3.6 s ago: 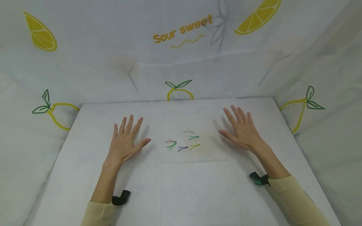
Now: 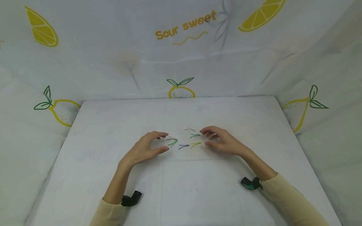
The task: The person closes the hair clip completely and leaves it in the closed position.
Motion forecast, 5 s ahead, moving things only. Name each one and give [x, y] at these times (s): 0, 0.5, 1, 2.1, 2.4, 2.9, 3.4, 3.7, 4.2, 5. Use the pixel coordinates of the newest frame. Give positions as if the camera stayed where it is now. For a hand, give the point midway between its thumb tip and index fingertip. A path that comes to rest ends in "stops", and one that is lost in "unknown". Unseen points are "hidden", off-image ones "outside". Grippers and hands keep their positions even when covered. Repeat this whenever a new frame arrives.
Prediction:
left hand: [171, 143] [178, 145] [182, 146] [190, 146] [191, 145] [195, 146] [195, 145] stops

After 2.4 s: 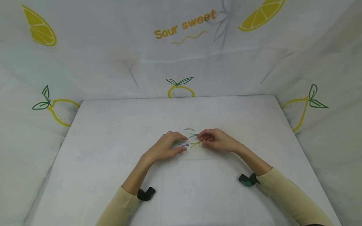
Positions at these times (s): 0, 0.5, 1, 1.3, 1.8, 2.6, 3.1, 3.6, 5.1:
left hand: [191, 145] [194, 146] [195, 145] [196, 145] stops

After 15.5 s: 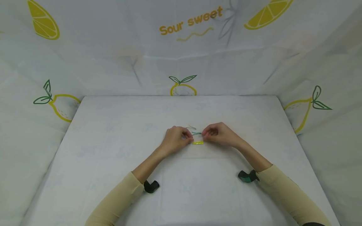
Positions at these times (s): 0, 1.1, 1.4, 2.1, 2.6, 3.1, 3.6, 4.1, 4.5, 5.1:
left hand: [197, 140] [196, 134] [196, 134] [196, 135] [197, 135] [196, 134] [196, 131] stops
right hand: [208, 138] [206, 134] [206, 134] [206, 134] [205, 135] [205, 134] [205, 131] stops

